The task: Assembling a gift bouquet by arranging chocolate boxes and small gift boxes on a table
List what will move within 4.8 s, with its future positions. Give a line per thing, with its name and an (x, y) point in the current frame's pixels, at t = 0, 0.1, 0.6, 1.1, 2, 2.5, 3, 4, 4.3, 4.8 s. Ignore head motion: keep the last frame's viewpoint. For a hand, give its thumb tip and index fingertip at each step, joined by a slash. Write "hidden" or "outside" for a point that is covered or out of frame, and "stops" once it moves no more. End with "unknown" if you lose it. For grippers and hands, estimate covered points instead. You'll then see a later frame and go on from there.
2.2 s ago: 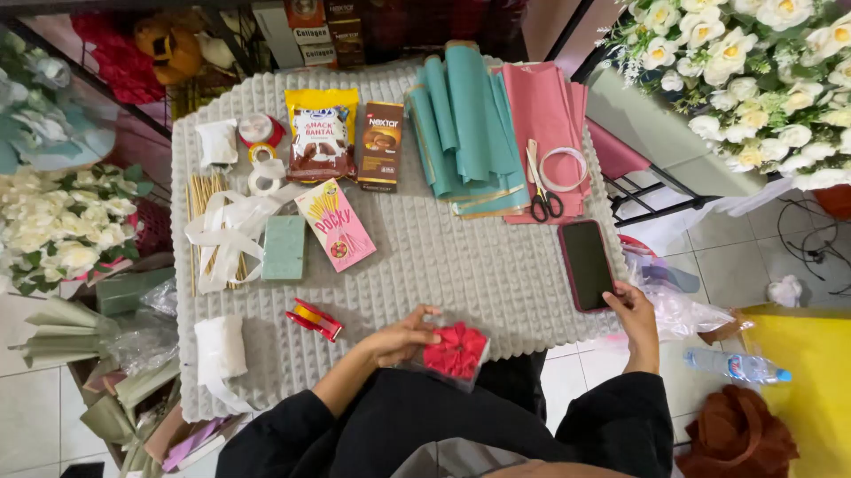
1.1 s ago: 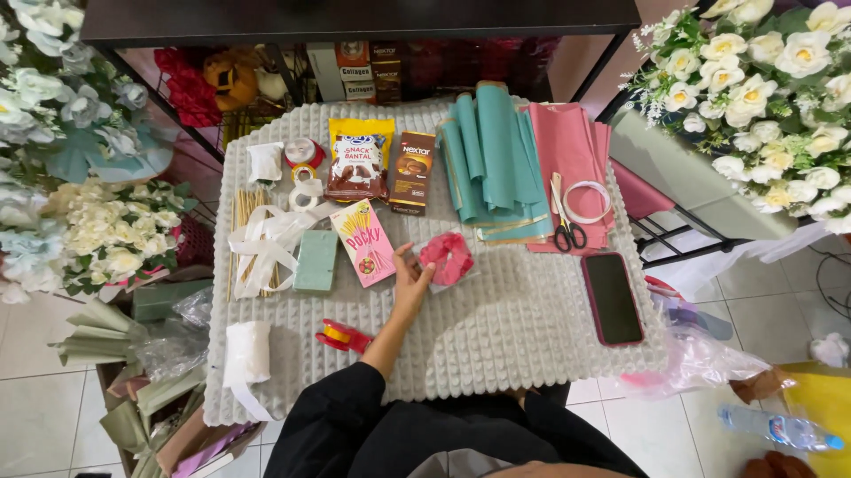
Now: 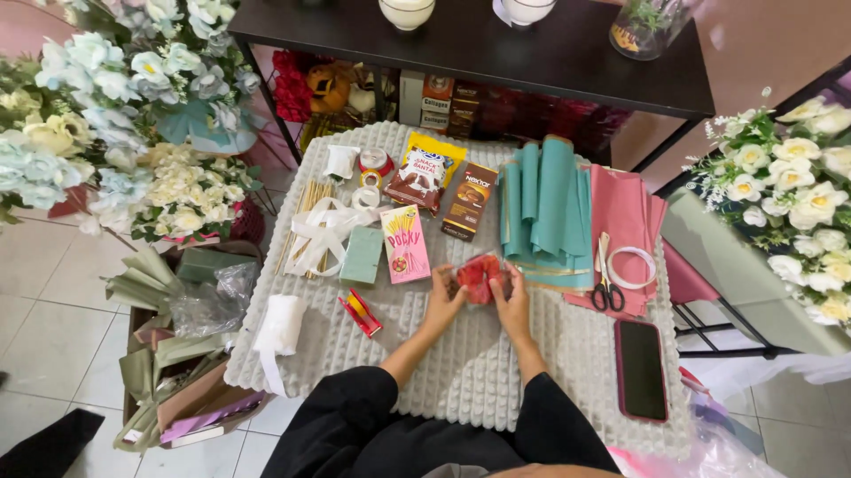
bundle of wooden skewers: (308, 228) (308, 228) (308, 228) (308, 228) (308, 228) (308, 228) (310, 218) (309, 213) (301, 196) (334, 195)
loose white ribbon: (327, 227) (327, 227) (327, 227) (327, 227) (327, 227) (327, 227) (327, 227) (336, 214) (336, 214) (354, 218)
pink Pocky box: (406, 243) (406, 243) (406, 243) (406, 250) (411, 266) stops
left hand: (465, 286)/(453, 267) (466, 285)/(452, 268) (446, 288)/(425, 260) (431, 288)/(416, 258) (315, 238)/(289, 229) (329, 244)/(298, 229) (325, 239)/(304, 225) (301, 222)/(299, 225) (300, 212)/(296, 209) (332, 207)/(327, 200)
right hand: (492, 279)/(506, 260) (490, 281)/(502, 264) (505, 274)/(512, 261) (505, 275)/(505, 266) (502, 279)/(499, 269) (499, 280)/(495, 270) (498, 280)/(494, 270) (498, 280)/(494, 270) (497, 280)/(493, 271) (492, 283)/(499, 267)

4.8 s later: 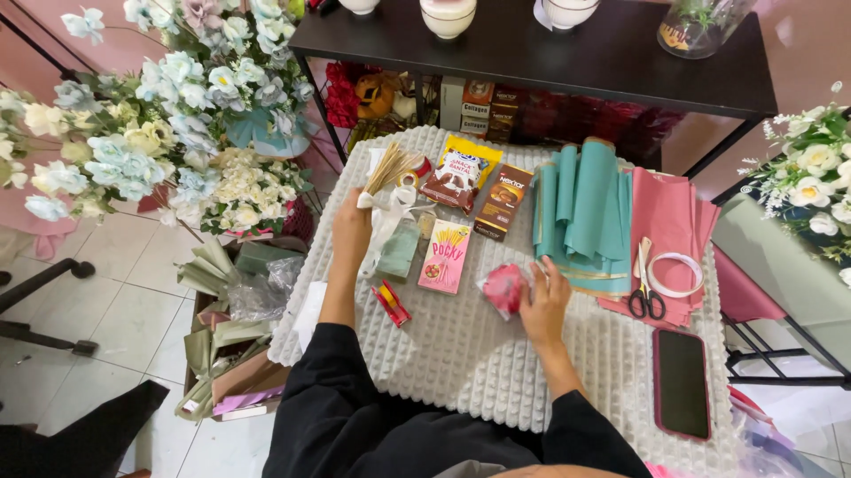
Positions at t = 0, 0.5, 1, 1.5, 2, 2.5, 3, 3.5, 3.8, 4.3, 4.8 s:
bundle of wooden skewers: (372, 190) (372, 218) (292, 201) (247, 208) (266, 220) (239, 255) (428, 255) (525, 334) (498, 283) (484, 274) (485, 271)
loose white ribbon: (391, 212) (393, 223) (401, 221) (402, 214) (380, 240) (395, 208) stops
left hand: (370, 201)/(366, 195) (402, 221)/(392, 228) (327, 203)/(322, 202) (291, 201)/(284, 197) (309, 208)/(305, 204) (294, 231)/(283, 227) (465, 275)/(466, 260) (530, 354)/(533, 340) (522, 295)/(521, 290) (517, 291)/(511, 285) (511, 285)/(508, 279)
right hand: (523, 281)/(531, 264) (398, 228)/(395, 223) (453, 182)/(452, 177) (430, 188)/(426, 182) (366, 234)/(362, 212) (417, 184)/(412, 174) (461, 294)/(455, 264) (507, 340)/(505, 341) (496, 325)/(497, 317) (516, 318)/(516, 312) (529, 331)/(522, 312)

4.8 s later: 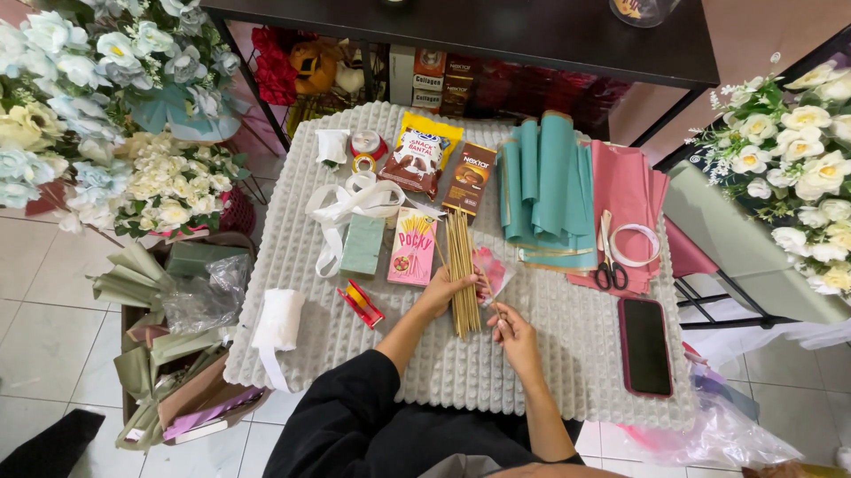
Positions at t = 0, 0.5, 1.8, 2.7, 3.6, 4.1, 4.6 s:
single wooden skewer: hidden hidden hidden hidden hidden (480, 270) (501, 274)
left hand: (484, 279)/(479, 272) (483, 278)/(483, 270) (476, 278)/(474, 263) (466, 261)/(476, 260) (463, 258)/(481, 258) (465, 258)/(477, 262) (474, 268)/(478, 261)
right hand: (502, 321)/(494, 302) (496, 308)/(485, 301) (501, 310)/(495, 300) (481, 288)/(484, 287) (470, 274)/(473, 271) (463, 274)/(472, 273) (505, 271)/(506, 255)

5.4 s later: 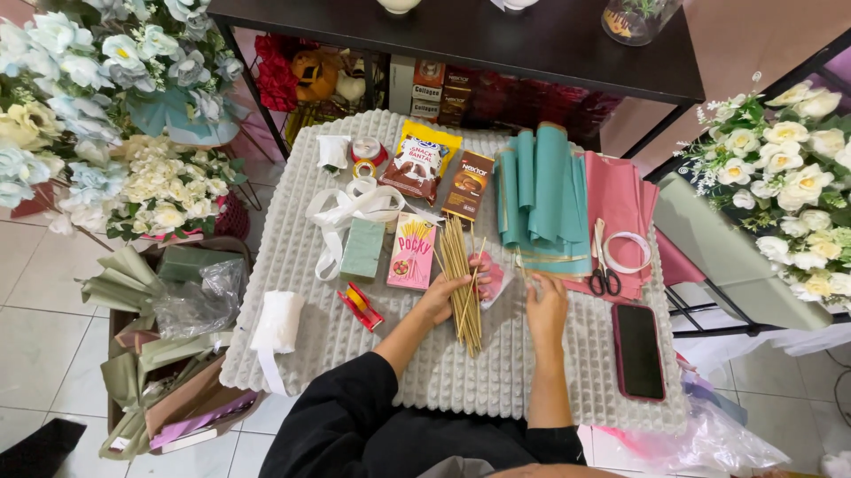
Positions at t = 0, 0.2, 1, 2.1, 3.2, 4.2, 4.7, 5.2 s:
single wooden skewer: (527, 289) (528, 294) (537, 322) stops
single wooden skewer: hidden (476, 279) hidden (535, 244) (549, 283) hidden hidden hidden
left hand: (474, 276)/(481, 262) (478, 277)/(482, 264) (480, 277)/(486, 265) (477, 277)/(482, 263) (476, 278)/(476, 264) (437, 252)/(477, 254) stops
right hand: (529, 285)/(533, 275) (492, 266)/(491, 262) (534, 310)/(538, 300) (534, 238)/(543, 216) (538, 290)/(541, 272) (453, 261)/(452, 249) (470, 253)/(447, 243) (481, 311)/(494, 274)

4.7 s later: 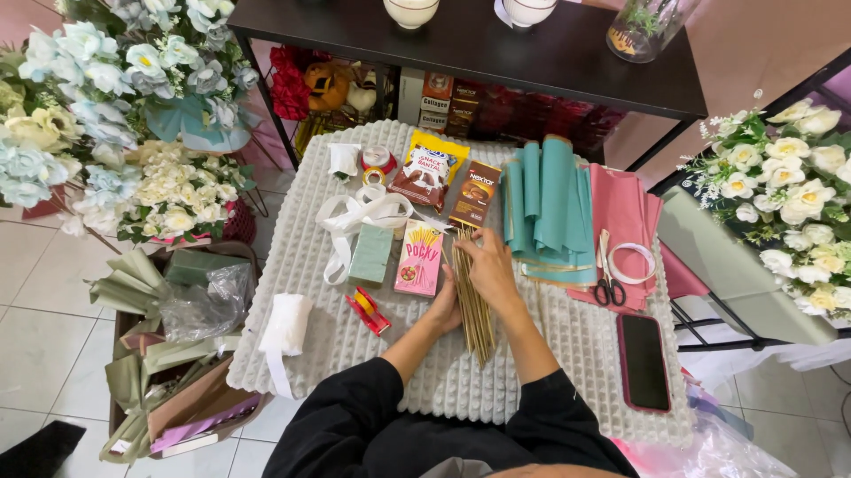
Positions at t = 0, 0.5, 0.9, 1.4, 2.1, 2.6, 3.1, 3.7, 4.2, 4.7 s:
single wooden skewer: hidden (490, 309) (586, 309) (546, 309) stops
left hand: (444, 256)/(486, 262) (447, 258)/(488, 260) (447, 260)/(489, 261) (491, 288)/(489, 271) (495, 289)/(494, 273) (492, 288)/(491, 274) (489, 294)/(489, 283) stops
right hand: (477, 257)/(455, 247) (488, 315)/(502, 279) (565, 320)/(565, 311) (522, 291)/(526, 278) (509, 243)/(510, 234) (500, 256)/(495, 250) (485, 258)/(484, 253) (487, 260)/(489, 257) (502, 245)/(484, 231) (496, 259)/(489, 248)

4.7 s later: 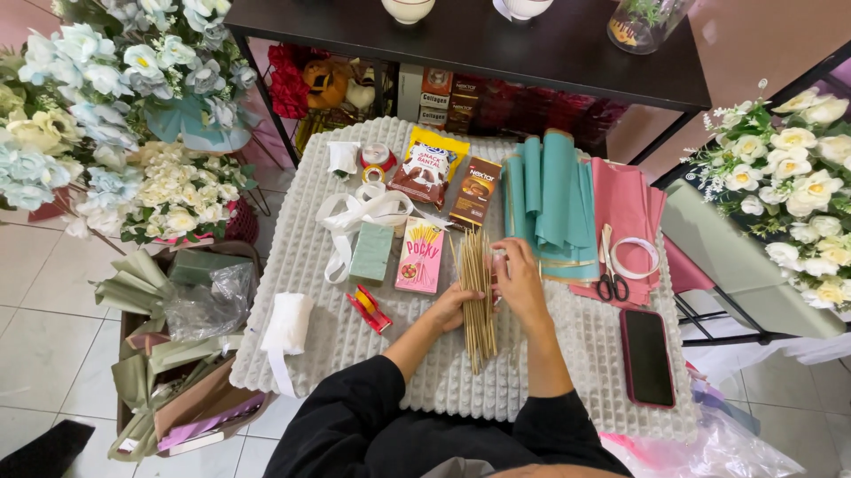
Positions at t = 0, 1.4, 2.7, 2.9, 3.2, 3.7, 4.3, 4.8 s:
left hand: (490, 298)/(493, 283) (483, 289)/(492, 267) (487, 285)/(487, 260) (490, 286)/(488, 264) (481, 271)/(486, 262) (465, 266)/(480, 265) (469, 259)/(491, 267) (470, 264)/(487, 272)
right hand: (495, 260)/(489, 249) (562, 315)/(564, 305) (484, 314)/(488, 310) (484, 314)/(487, 310) (481, 300)/(483, 297) (456, 297)/(467, 287) (477, 293)/(471, 289) (464, 295)/(473, 284)

